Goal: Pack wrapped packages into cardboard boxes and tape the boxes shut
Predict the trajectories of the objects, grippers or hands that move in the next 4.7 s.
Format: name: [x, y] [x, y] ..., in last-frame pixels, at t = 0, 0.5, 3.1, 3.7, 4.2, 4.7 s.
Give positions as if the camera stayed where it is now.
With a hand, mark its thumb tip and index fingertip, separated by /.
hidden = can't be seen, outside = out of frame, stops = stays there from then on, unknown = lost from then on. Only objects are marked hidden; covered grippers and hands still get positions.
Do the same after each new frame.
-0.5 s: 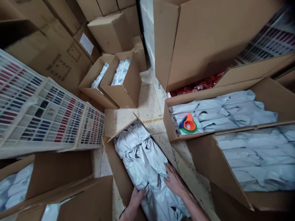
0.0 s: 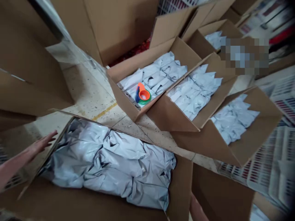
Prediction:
long cardboard box: [111, 169] [117, 165] [124, 165] [124, 166] [125, 165] [122, 164]

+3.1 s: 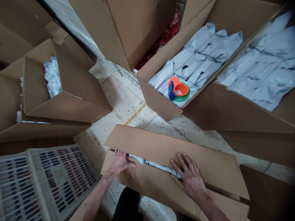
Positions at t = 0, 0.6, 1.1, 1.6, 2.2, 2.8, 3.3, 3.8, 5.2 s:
long cardboard box: [168, 173] [169, 174] [169, 172] [166, 171] [159, 168] [166, 172] [160, 167] [177, 174] [145, 157]
left hand: [134, 167]/[129, 157] [163, 143]/[157, 137] [149, 177]/[153, 149] [149, 176]/[155, 147] [150, 175]/[156, 147] [141, 163]/[155, 147] [149, 173]/[155, 146] [148, 173]/[155, 149] [106, 149]/[106, 138]
right hand: [175, 173]/[171, 161] [177, 176]/[173, 165] [175, 173]/[169, 164] [166, 181]/[164, 170] [166, 184]/[165, 170] [143, 175]/[142, 166] [179, 188]/[174, 174] [171, 174]/[167, 161] [135, 154]/[130, 143]

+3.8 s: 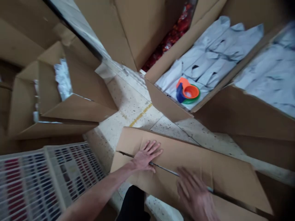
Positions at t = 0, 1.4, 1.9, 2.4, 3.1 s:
long cardboard box: [184, 178] [163, 163] [169, 165] [173, 166] [174, 168]
left hand: [155, 174]/[162, 151] [114, 149]/[114, 139] unknown
right hand: [178, 178]/[175, 165] [142, 154]/[137, 145] [139, 157]/[139, 145] [141, 158]/[139, 147] [138, 159]/[139, 150]

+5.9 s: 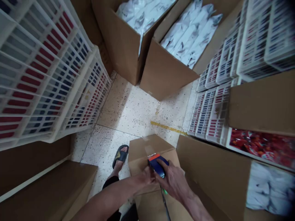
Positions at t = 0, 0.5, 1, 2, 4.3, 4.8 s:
orange and blue tape dispenser with green roll: [159, 166] [168, 201] [182, 211] outside outside outside
right hand: [157, 174]/[156, 162] [168, 217]/[167, 196] outside/[178, 199] outside outside outside

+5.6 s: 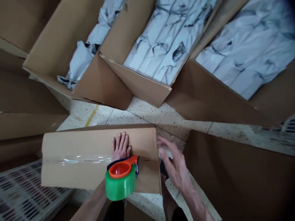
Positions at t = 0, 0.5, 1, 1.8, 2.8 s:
orange and blue tape dispenser with green roll: [121, 177] [112, 173] [142, 183] [194, 168] [169, 148]
right hand: [155, 151]/[154, 139] [97, 189]/[101, 170] [148, 200]/[136, 180] [201, 174]/[185, 165] [173, 151]/[171, 146]

